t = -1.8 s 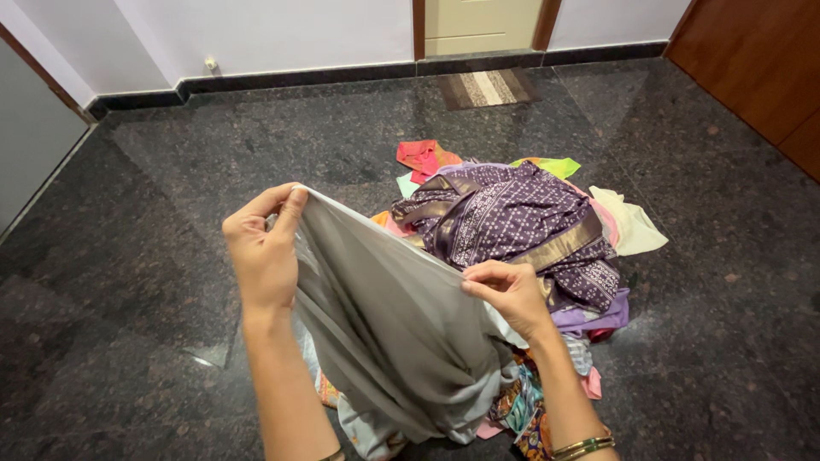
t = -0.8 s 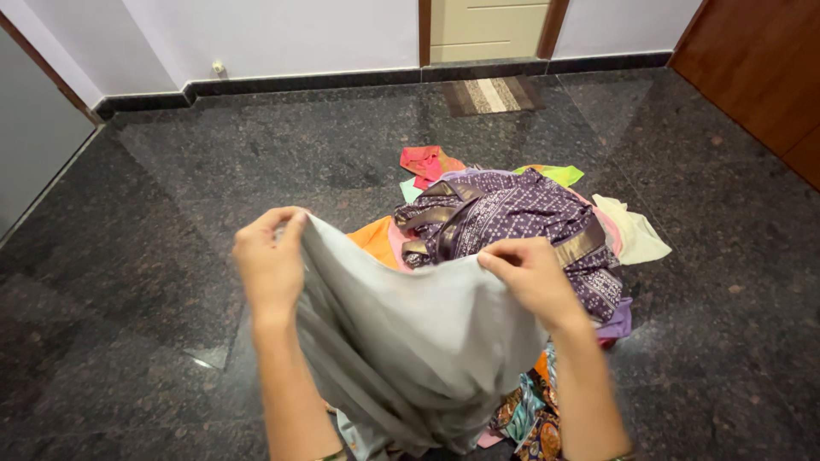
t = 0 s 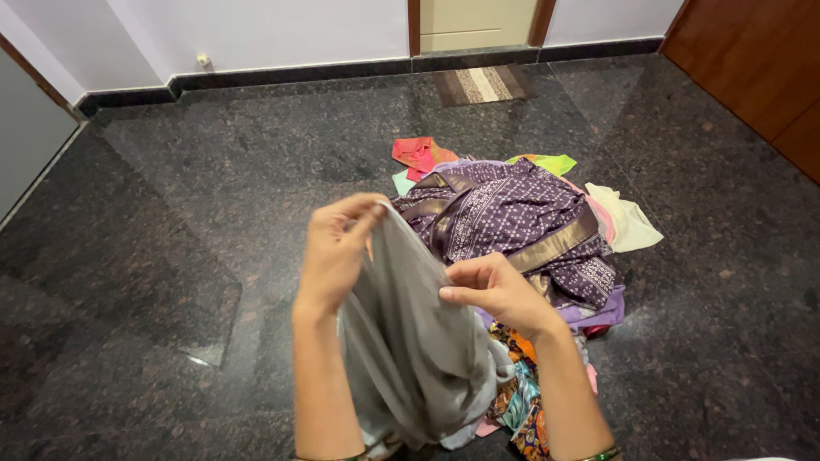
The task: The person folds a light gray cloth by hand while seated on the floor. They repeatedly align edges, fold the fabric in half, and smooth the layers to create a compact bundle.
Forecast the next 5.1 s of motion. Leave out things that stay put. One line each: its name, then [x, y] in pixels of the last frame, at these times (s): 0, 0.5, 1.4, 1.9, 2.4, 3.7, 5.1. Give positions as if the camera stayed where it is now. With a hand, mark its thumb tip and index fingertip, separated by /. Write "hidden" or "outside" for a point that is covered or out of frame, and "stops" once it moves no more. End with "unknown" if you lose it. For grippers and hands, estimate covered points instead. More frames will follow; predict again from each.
light gray cloth: [413, 339] [401, 328] [400, 328] [403, 322] [429, 363] [414, 352] [398, 343]
left hand: [384, 209]/[394, 208] [362, 194]/[369, 194] [348, 197]/[353, 195] [336, 205]/[342, 203] [436, 281]/[440, 282] [419, 246]/[426, 237] [367, 223]/[371, 218]
right hand: [445, 297]/[436, 287] [446, 283]/[443, 268] [463, 274]/[463, 269] [489, 245]/[480, 247] [443, 273]/[441, 279] [441, 278]/[448, 264] [434, 306]/[441, 304]

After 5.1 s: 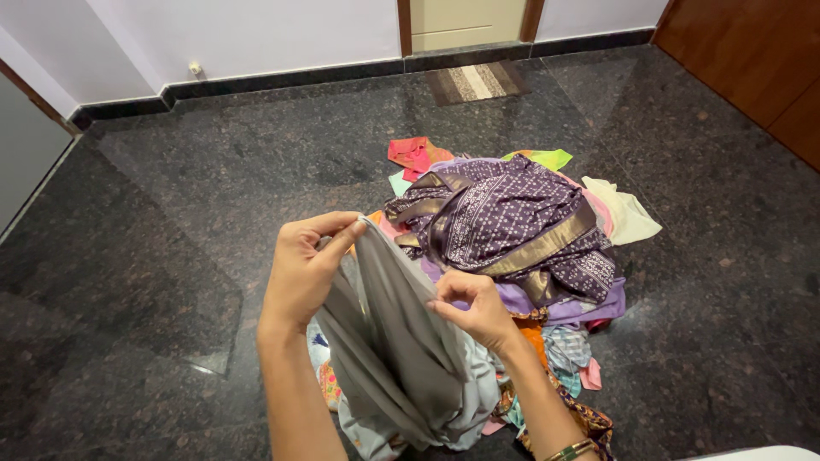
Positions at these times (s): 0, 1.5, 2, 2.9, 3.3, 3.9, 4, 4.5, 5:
light gray cloth: [397, 346] [397, 335] [429, 368] [418, 344] [421, 348] [419, 340] [419, 340] [406, 327] [406, 328]
left hand: [361, 226]/[366, 221] [323, 224]/[324, 220] [426, 291]/[433, 288] [403, 218]/[408, 211] [415, 215]/[420, 208] [406, 205]/[407, 197] [401, 206]/[403, 199] [356, 208]/[356, 199] [353, 212]/[356, 206]
right hand: [433, 306]/[440, 305] [468, 268]/[462, 266] [434, 284]/[429, 286] [428, 286]/[427, 268] [437, 268]/[446, 252] [439, 283]/[443, 274] [440, 282]/[443, 274] [459, 279]/[458, 274] [465, 269]/[468, 258]

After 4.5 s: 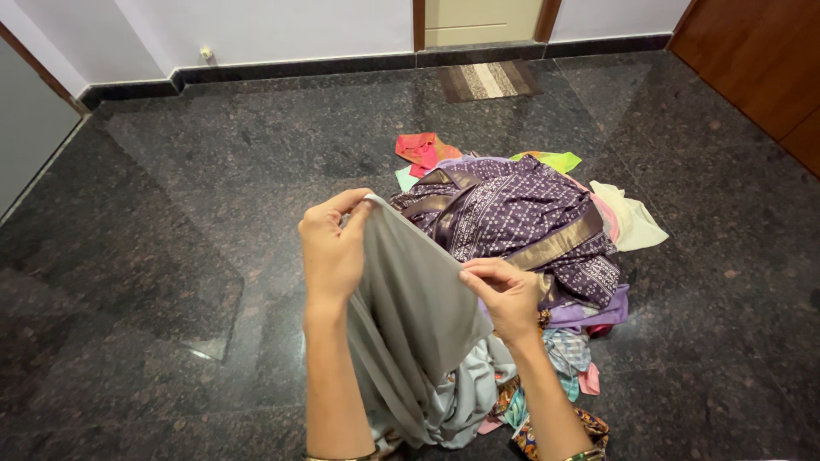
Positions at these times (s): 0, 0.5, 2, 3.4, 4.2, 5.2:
light gray cloth: [410, 323] [410, 323] [412, 328] [409, 322] [470, 323] [510, 133]
left hand: [366, 200]/[366, 191] [363, 204]/[366, 198] [359, 208]/[366, 205] [349, 213]/[349, 210] [444, 322]/[440, 318] outside
right hand: [465, 276]/[464, 271] [471, 267]/[475, 256] [476, 285]/[481, 257] [508, 264]/[511, 248] [619, 165]/[612, 165] outside

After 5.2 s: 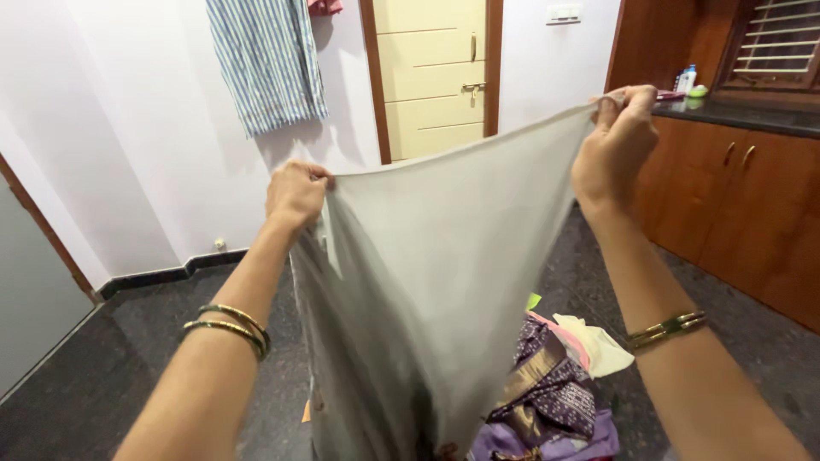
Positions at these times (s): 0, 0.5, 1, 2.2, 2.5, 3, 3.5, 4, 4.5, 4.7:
light gray cloth: [429, 288] [418, 371] [444, 381] outside outside outside outside outside outside [380, 442]
left hand: [328, 161]/[341, 166] [331, 202]/[340, 199] [354, 227]/[363, 224] [397, 374]/[403, 372] [421, 402]/[425, 398] [417, 433]/[420, 426] [444, 444]/[450, 439] [443, 449]/[442, 441] [416, 334]/[422, 330] [385, 331]/[389, 326]
right hand: [619, 72]/[616, 83] [595, 94]/[604, 97] [605, 96]/[605, 107] [429, 402]/[421, 403] [445, 415]/[440, 413] [425, 430]/[427, 426] [452, 432]/[447, 434] [447, 434]/[438, 432] outside outside

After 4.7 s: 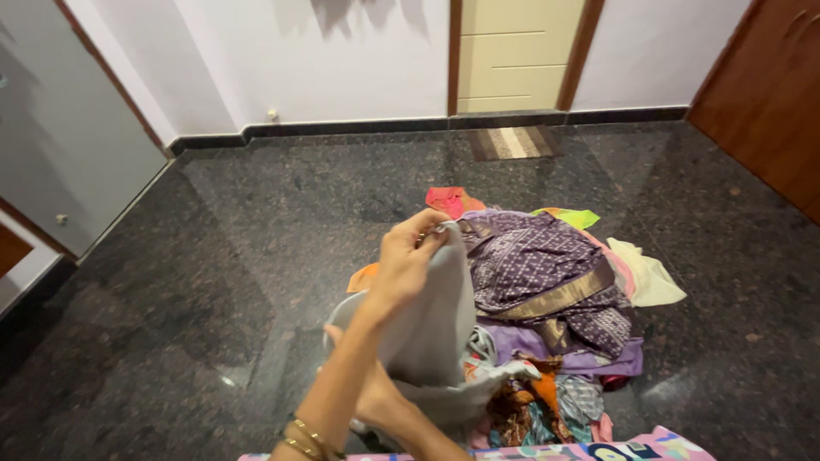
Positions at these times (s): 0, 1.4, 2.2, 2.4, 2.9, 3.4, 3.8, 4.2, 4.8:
light gray cloth: [423, 333] [405, 256] [405, 414] [386, 418] [399, 392] [423, 399] [423, 396] [417, 404] [419, 406]
left hand: [441, 234]/[446, 229] [152, 154]/[153, 147] [311, 369]/[318, 360] [312, 387]/[323, 377] [365, 377]/[380, 363] [415, 325]/[427, 315] [399, 329]/[411, 316] [403, 337]/[412, 322] [407, 343]/[418, 329]
right hand: [333, 360]/[327, 351] [533, 207]/[512, 200] [527, 446]/[509, 431] [488, 456]/[469, 451] [384, 430]/[387, 410] [434, 376]/[434, 358] [449, 369]/[445, 357] [429, 373]/[429, 354] [429, 374]/[430, 353]

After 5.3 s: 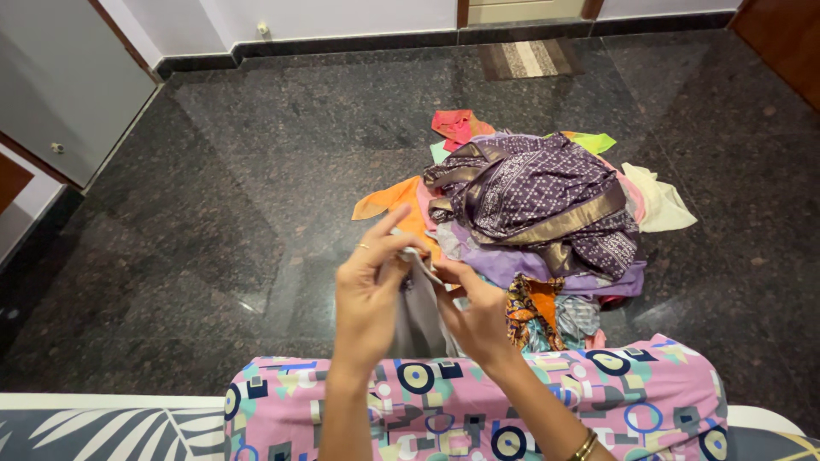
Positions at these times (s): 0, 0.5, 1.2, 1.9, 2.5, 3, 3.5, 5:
light gray cloth: [420, 314] [402, 311] [386, 305] [424, 287] [467, 257] [428, 278] [395, 297] [412, 291]
left hand: [403, 254]/[415, 243] [348, 268]/[360, 256] [366, 258]/[375, 242] [374, 216]/[374, 192] [343, 150]/[341, 130] [357, 197]/[359, 179] [348, 222]/[355, 204] [392, 207]/[406, 191]
right hand: [442, 282]/[440, 261] [468, 290]/[455, 279] [411, 305]/[418, 276] [476, 255]/[474, 245] [550, 258]/[560, 253] [412, 371]/[385, 347] [414, 269]/[414, 257] [448, 273]/[451, 264]

